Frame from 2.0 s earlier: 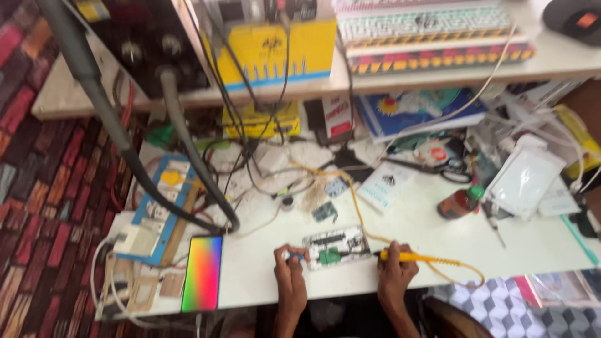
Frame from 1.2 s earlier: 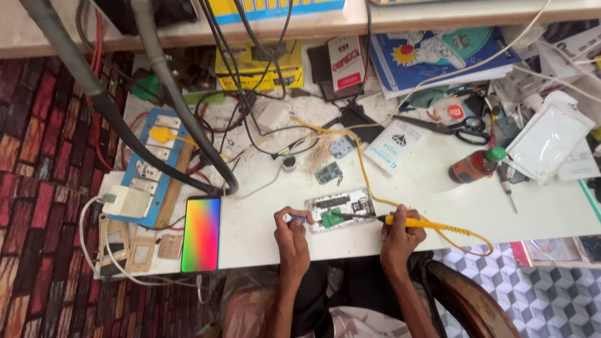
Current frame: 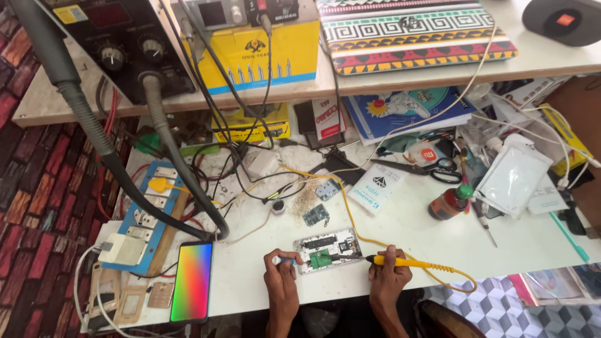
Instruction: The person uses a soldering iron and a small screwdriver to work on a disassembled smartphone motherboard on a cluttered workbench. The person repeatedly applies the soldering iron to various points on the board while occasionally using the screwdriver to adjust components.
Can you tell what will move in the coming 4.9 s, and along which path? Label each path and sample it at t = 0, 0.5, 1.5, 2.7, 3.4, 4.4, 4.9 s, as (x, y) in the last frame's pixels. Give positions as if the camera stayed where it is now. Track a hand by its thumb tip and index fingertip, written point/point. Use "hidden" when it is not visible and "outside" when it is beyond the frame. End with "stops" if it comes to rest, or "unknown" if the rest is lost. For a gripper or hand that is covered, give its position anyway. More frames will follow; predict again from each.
left hand: (285, 255)/(288, 253) (281, 234)/(282, 231) (288, 258)/(287, 251) (293, 260)/(291, 254) (286, 257)/(290, 253) (286, 261)/(288, 256) (294, 266)/(292, 256)
right hand: (393, 246)/(381, 256) (391, 231)/(380, 240) (401, 249)/(392, 258) (399, 247)/(387, 256) (394, 247)/(384, 256) (389, 249)/(378, 258) (399, 247)/(387, 257)

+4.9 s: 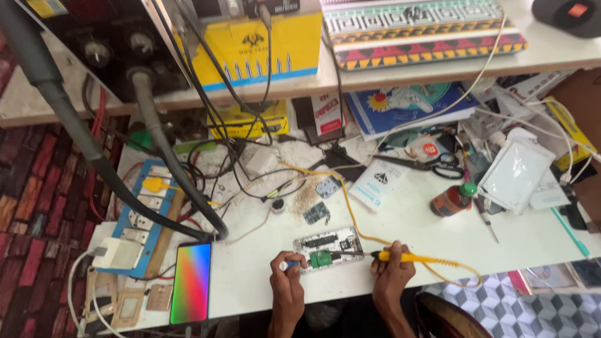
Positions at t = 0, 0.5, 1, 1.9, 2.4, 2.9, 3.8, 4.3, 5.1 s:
yellow soldering iron: (402, 257) (408, 256) (400, 253) (396, 265) (382, 258) (411, 260) (401, 260) (386, 286) (407, 258)
right hand: (399, 242)/(387, 252) (405, 242)/(392, 252) (397, 241)/(385, 251) (377, 247)/(377, 261) (357, 245)/(366, 259) (410, 246)/(398, 257) (394, 247)/(387, 258) (366, 263)/(371, 276) (396, 240)/(389, 254)

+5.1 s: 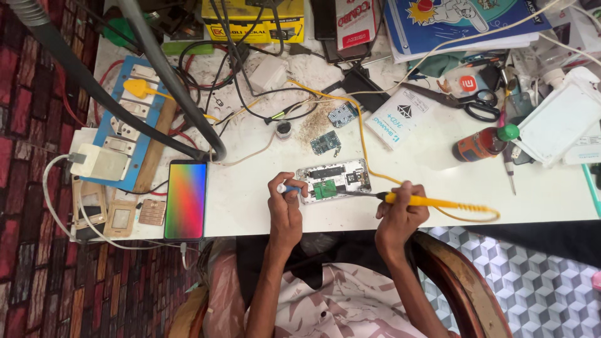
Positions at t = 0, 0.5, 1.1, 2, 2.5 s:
yellow soldering iron: (411, 200) (408, 197) (397, 201) (372, 178) (363, 177)
small blue screwdriver: (291, 188) (288, 188) (284, 187) (272, 174) (271, 165)
left hand: (293, 189)/(292, 175) (289, 189)/(286, 169) (286, 187)/(283, 174) (273, 195)/(292, 183) (236, 175)/(217, 161)
right hand: (404, 181)/(393, 194) (407, 184)/(393, 193) (387, 186)/(380, 195) (351, 166)/(355, 179) (343, 162)/(348, 177)

